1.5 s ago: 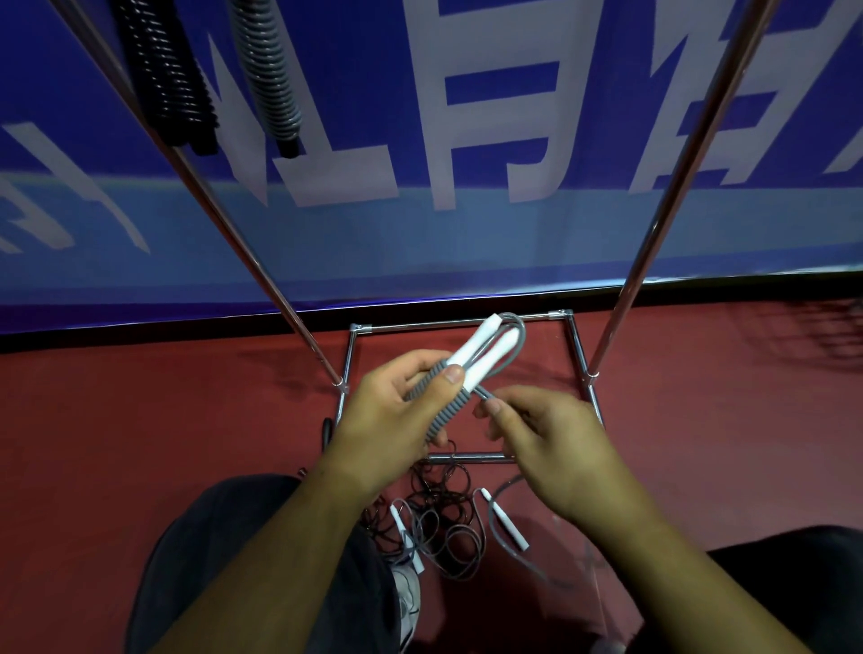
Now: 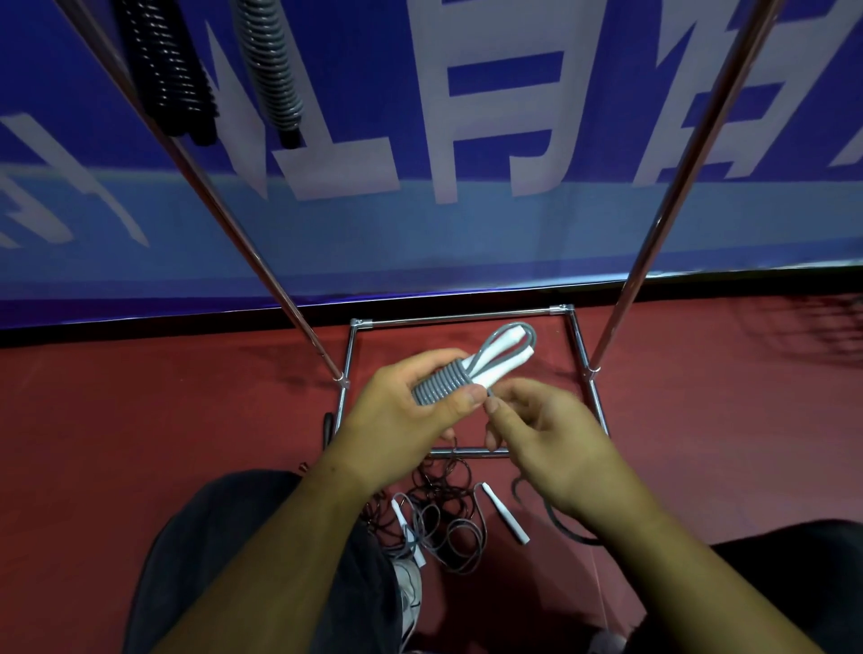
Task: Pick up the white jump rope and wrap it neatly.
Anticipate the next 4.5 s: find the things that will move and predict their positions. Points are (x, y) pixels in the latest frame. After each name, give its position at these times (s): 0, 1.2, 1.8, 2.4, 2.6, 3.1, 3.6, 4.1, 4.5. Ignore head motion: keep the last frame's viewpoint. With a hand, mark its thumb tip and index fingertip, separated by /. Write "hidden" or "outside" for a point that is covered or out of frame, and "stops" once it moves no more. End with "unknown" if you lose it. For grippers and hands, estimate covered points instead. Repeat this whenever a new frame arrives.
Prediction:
white-handled jump rope with gray cord: (461, 378) (472, 390) (458, 377) (461, 377) (468, 385) (488, 394) (456, 380) (480, 402) (492, 402)
left hand: (478, 391)/(470, 358) (487, 407)/(495, 347) (478, 395)/(472, 359) (484, 395)/(474, 356) (491, 406)/(478, 359) (496, 387)/(497, 343) (481, 380)/(483, 365) (507, 422)/(495, 379) (505, 410)/(514, 373)
right hand: (486, 397)/(485, 426) (494, 381)/(484, 420) (492, 391)/(484, 421) (501, 392)/(500, 424) (499, 386)/(503, 436) (500, 374)/(493, 430) (493, 403)/(484, 412) (494, 378)/(523, 452) (522, 378)/(519, 424)

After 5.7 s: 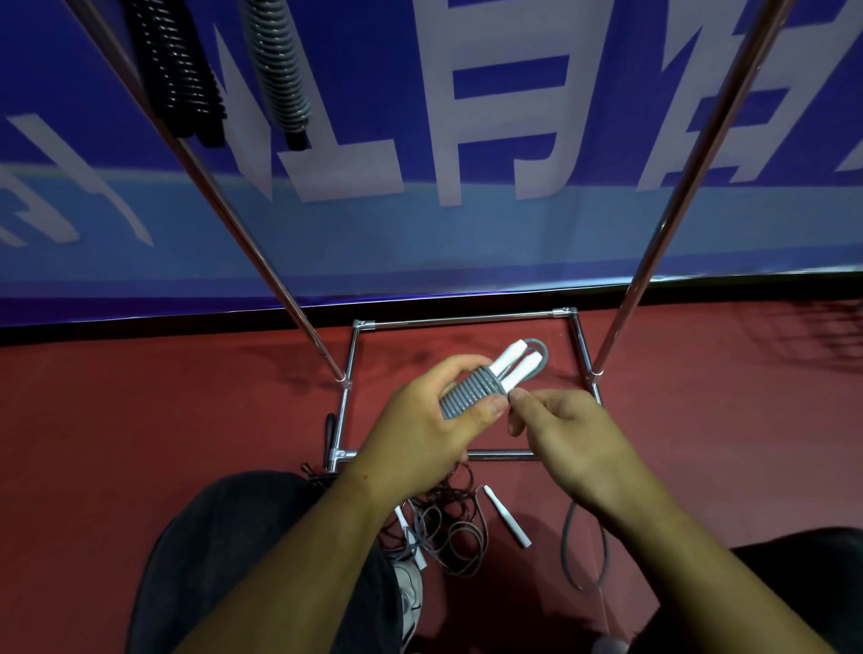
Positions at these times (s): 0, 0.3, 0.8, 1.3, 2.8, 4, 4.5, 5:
white-handled jump rope with gray cord: (477, 390) (489, 406) (480, 410) (467, 392) (474, 418) (481, 409) (459, 415) (481, 416)
left hand: (499, 400)/(497, 369) (512, 431)/(508, 384) (496, 389)/(509, 359) (488, 382)/(489, 379) (485, 387)/(499, 390) (500, 397)/(512, 388) (474, 364)/(488, 381) (515, 424)/(513, 410)
right hand: (513, 387)/(519, 438) (508, 370)/(535, 437) (503, 395)/(496, 421) (502, 397)/(492, 438) (494, 393)/(495, 442) (505, 375)/(510, 436) (507, 385)/(509, 371) (501, 400)/(511, 416)

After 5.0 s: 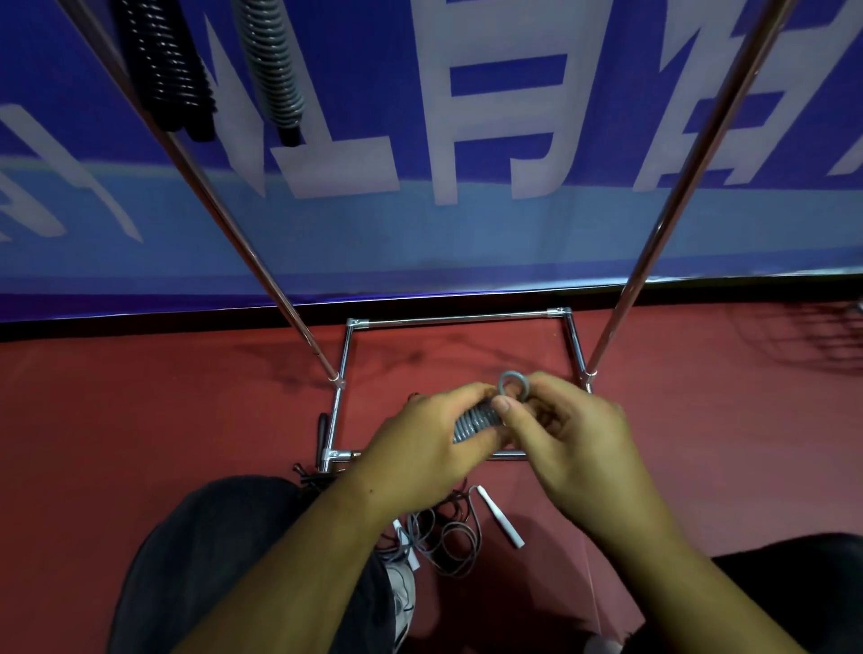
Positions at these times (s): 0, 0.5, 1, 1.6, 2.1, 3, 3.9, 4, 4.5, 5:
white-handled jump rope with gray cord: (477, 419) (479, 429) (467, 420) (492, 439) (471, 431) (528, 461) (530, 473) (530, 473) (528, 465) (515, 465)
left hand: (512, 428)/(509, 414) (514, 424)/(505, 436) (502, 420)/(509, 418) (512, 414)/(512, 428) (512, 432)/(517, 425) (539, 386)/(547, 411) (504, 368)/(534, 358) (507, 371)/(535, 367) (491, 372)/(514, 365) (493, 393)/(517, 390)
right hand: (498, 404)/(507, 420) (516, 370)/(499, 388) (496, 399)/(477, 386) (528, 364)/(517, 363) (480, 417)/(470, 425) (555, 365)/(504, 372) (527, 386)/(497, 412) (525, 387)/(497, 411) (520, 386)/(498, 413) (500, 412)/(481, 369)

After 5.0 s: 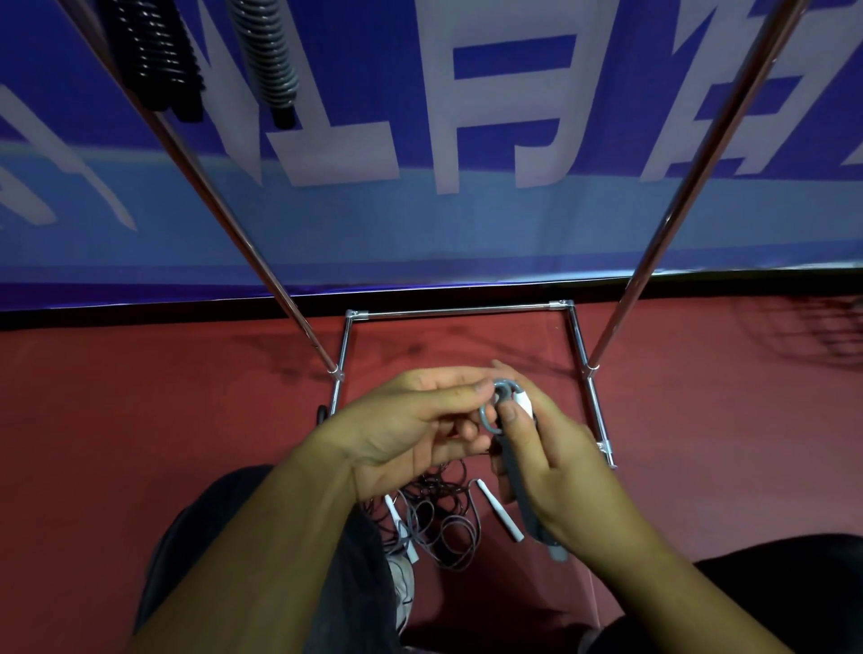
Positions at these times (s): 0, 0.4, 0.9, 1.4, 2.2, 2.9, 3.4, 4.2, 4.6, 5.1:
white-handled jump rope with gray cord: (519, 465) (510, 453) (500, 439) (526, 480) (547, 482) (547, 473) (556, 458) (556, 463) (538, 457) (552, 464)
left hand: (497, 390)/(522, 387) (490, 395)/(505, 394) (483, 409)/(505, 405) (497, 389)/(506, 384) (535, 402)/(535, 366) (493, 363)/(499, 346) (507, 379)/(529, 368) (494, 360)/(507, 342) (490, 356)/(502, 320) (467, 300)/(485, 270)
right hand: (504, 410)/(484, 364) (494, 418)/(467, 416) (487, 435)/(463, 384) (503, 398)/(501, 441) (534, 369)/(474, 404) (503, 399)/(513, 431) (569, 357)/(529, 419) (562, 352)/(532, 427) (543, 354)/(501, 396) (520, 371)/(504, 396)

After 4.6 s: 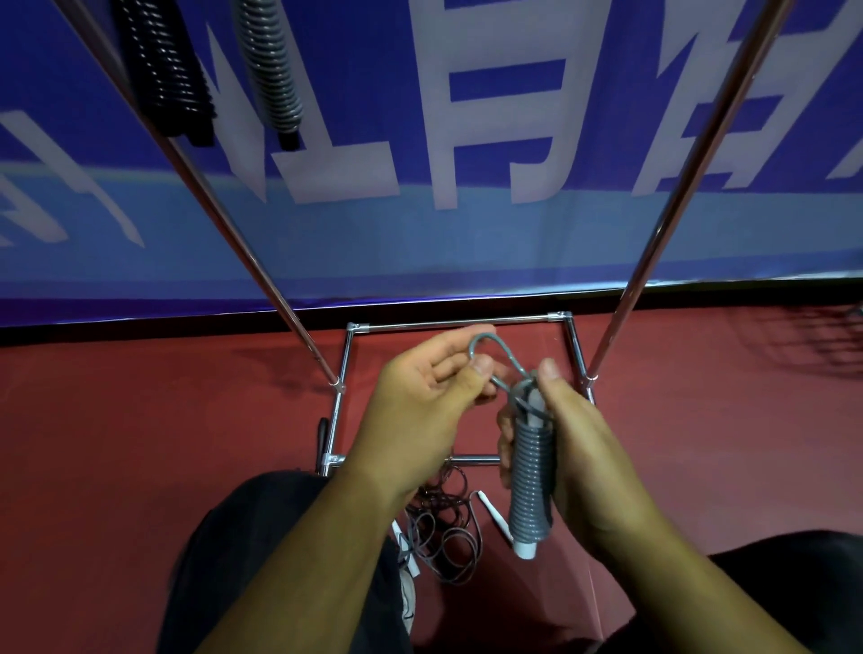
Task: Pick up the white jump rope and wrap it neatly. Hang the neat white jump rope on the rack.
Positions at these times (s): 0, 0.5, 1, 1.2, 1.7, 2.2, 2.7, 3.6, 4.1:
white-handled jump rope with gray cord: (531, 461) (541, 453) (490, 337) (465, 254) (423, 55) (418, 84) (375, 76) stops
left hand: (484, 364)/(495, 330) (461, 310)/(477, 282) (419, 148)/(437, 94) (358, 8)/outside outside (321, 4)/outside (349, 268)/(362, 250) (394, 403)/(406, 397) (338, 370)/(345, 375)
right hand: (533, 361)/(495, 402) (510, 377)/(496, 400) (448, 201)/(421, 232) (384, 29)/(361, 90) outside outside (417, 296)/(412, 310) (453, 432)/(449, 443) (413, 434)/(405, 438)

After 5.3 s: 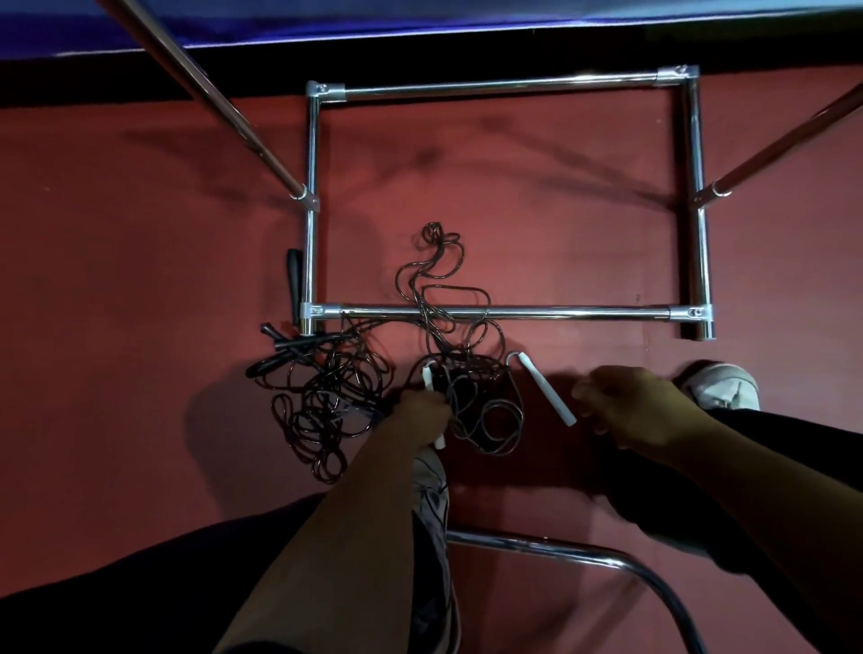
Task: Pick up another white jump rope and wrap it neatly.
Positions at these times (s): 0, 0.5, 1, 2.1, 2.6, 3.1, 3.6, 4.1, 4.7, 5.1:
white-handled jump rope with gray cord: (475, 410) (505, 427) hidden outside hidden outside outside outside (733, 427) (859, 565)
left hand: (432, 417)/(436, 422) (501, 330)/(525, 342) unknown
right hand: (578, 391)/(581, 411) (582, 371)/(585, 352) outside outside outside/(860, 581) (737, 443)/(841, 523) (806, 414)/(813, 449) outside/(860, 550) (844, 391)/(788, 383) outside

